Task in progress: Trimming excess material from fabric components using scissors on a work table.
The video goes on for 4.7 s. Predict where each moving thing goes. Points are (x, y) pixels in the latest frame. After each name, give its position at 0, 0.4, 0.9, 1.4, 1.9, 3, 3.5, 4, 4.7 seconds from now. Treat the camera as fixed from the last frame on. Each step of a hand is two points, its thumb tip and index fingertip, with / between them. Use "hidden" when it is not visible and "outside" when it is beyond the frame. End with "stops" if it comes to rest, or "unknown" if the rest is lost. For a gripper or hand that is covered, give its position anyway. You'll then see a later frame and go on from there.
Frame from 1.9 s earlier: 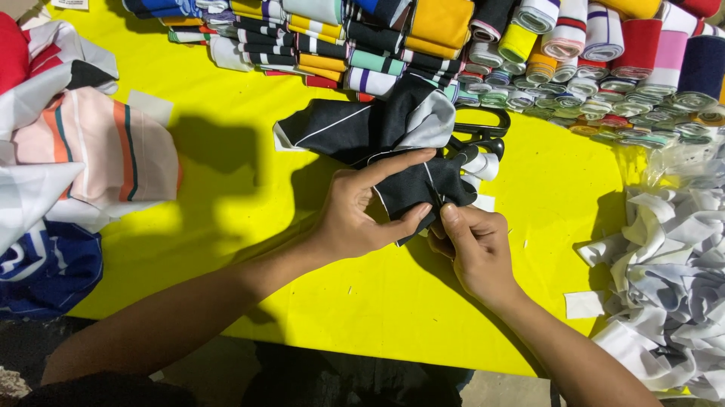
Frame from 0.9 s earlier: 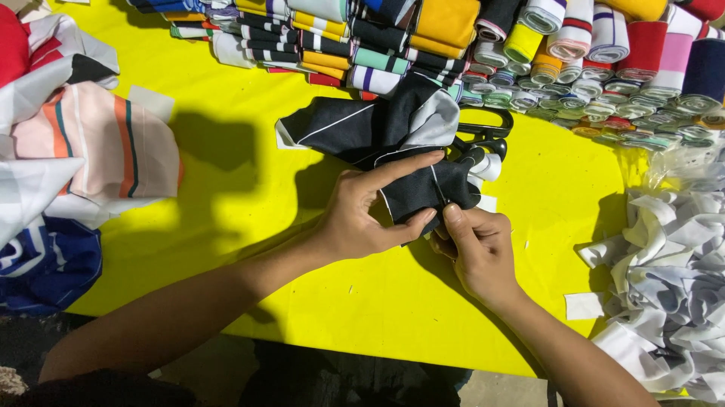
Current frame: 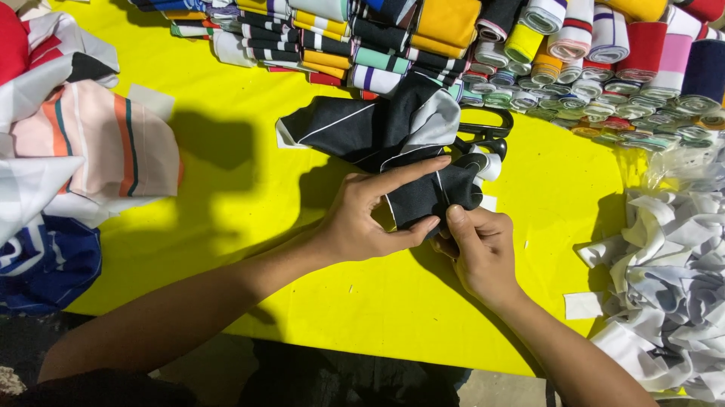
left hand: (434, 221)/(445, 161) (434, 220)/(445, 159) (435, 222)/(447, 161) (428, 199)/(439, 157) (432, 210)/(438, 157) (433, 213)/(443, 160) (436, 218)/(444, 161) stops

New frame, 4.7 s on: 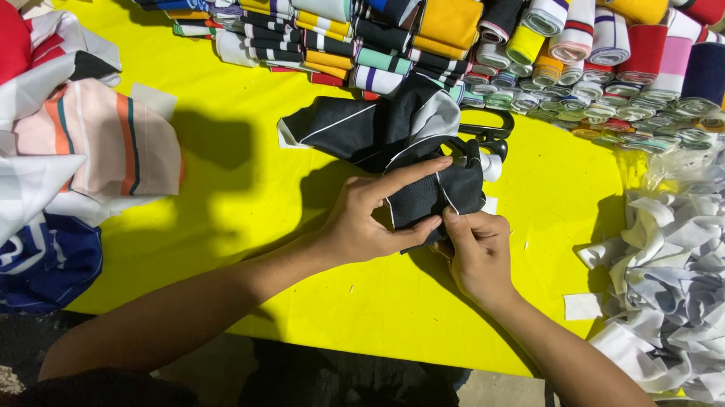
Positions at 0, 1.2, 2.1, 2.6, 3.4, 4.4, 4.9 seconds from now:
left hand: (438, 219)/(447, 162) (432, 206)/(434, 156) (434, 208)/(436, 159) (432, 211)/(435, 162) (435, 216)/(439, 166) (430, 196)/(444, 162) (433, 205)/(436, 143)
right hand: (451, 215)/(431, 232) (448, 208)/(436, 247) (450, 213)/(429, 238) (450, 214)/(427, 234) (453, 213)/(431, 236) (453, 204)/(435, 243) (454, 205)/(435, 242)

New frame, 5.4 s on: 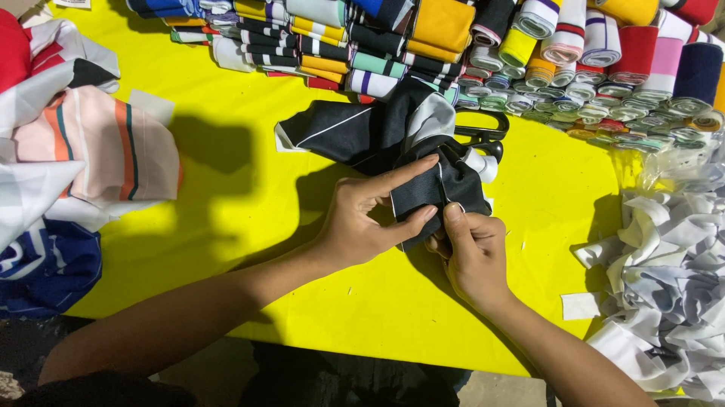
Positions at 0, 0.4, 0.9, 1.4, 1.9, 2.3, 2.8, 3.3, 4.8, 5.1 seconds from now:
small thread snips: hidden hidden hidden hidden hidden (481, 253) (478, 196) (479, 200) (438, 205) (439, 208)
left hand: (432, 211)/(435, 155) (432, 221)/(434, 164) (432, 225)/(436, 168) (389, 162)/(406, 131) (401, 166)/(385, 131) (373, 152)/(388, 133) (421, 201)/(413, 181) (394, 170)/(394, 156) (407, 173)/(418, 138) (422, 193)/(426, 144)
right hand: (451, 206)/(436, 250) (453, 210)/(427, 237) (456, 212)/(432, 237) (446, 211)/(424, 244) (446, 207)/(432, 249) (467, 217)/(438, 221) (442, 193)/(438, 177) (434, 197)/(450, 178) (446, 199)/(421, 251) (454, 204)/(424, 250)

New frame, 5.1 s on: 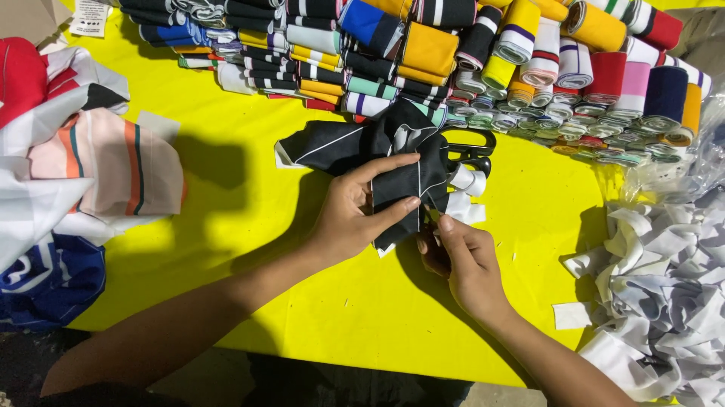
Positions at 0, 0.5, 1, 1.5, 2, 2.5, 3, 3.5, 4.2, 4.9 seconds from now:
small thread snips: (433, 219) (439, 232) (438, 235) (439, 235) (440, 237) (437, 238) (439, 238) stops
left hand: (416, 205)/(419, 159) (421, 217)/(421, 163) (423, 217)/(424, 160) (423, 224)/(423, 167) (424, 228)/(423, 172) (421, 228)/(420, 170) (421, 229)/(418, 170) (421, 230)/(419, 173) (425, 232)/(427, 175) (426, 238)/(428, 180)
right hand: (447, 215)/(419, 260) (445, 215)/(411, 242) (435, 212)/(401, 229) (435, 214)/(401, 227) (442, 218)/(412, 217) (434, 218)/(403, 213) (440, 221)/(410, 219) (435, 219)/(406, 211) (442, 221)/(417, 208) (444, 225)/(420, 212)

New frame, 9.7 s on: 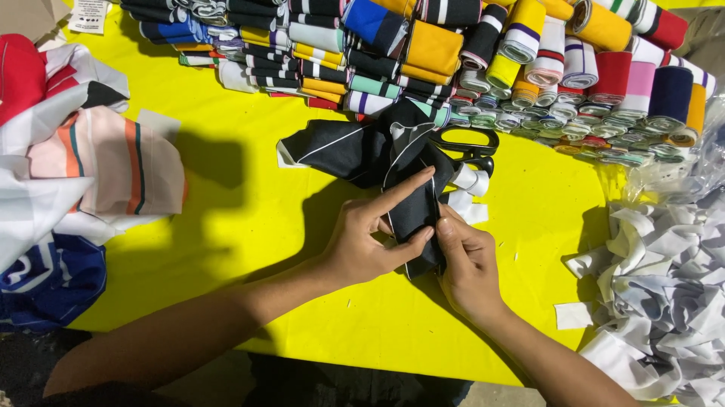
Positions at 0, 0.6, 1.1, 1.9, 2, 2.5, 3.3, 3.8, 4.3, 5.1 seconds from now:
left hand: (425, 235)/(430, 177) (428, 241)/(434, 180) (432, 247)/(436, 176) (424, 221)/(424, 165) (423, 222)/(425, 166) (422, 222)/(420, 161) (424, 228)/(424, 166) (425, 235)/(426, 175) (428, 243)/(431, 175) (427, 242)/(432, 176)
right hand: (446, 224)/(426, 201) (448, 220)/(430, 196) (452, 220)/(434, 197) (451, 225)/(421, 223) (451, 224)/(421, 224) (449, 222)/(417, 220) (446, 221)/(423, 205) (449, 226)/(433, 205) (452, 223)/(436, 205) (454, 225)/(435, 211)

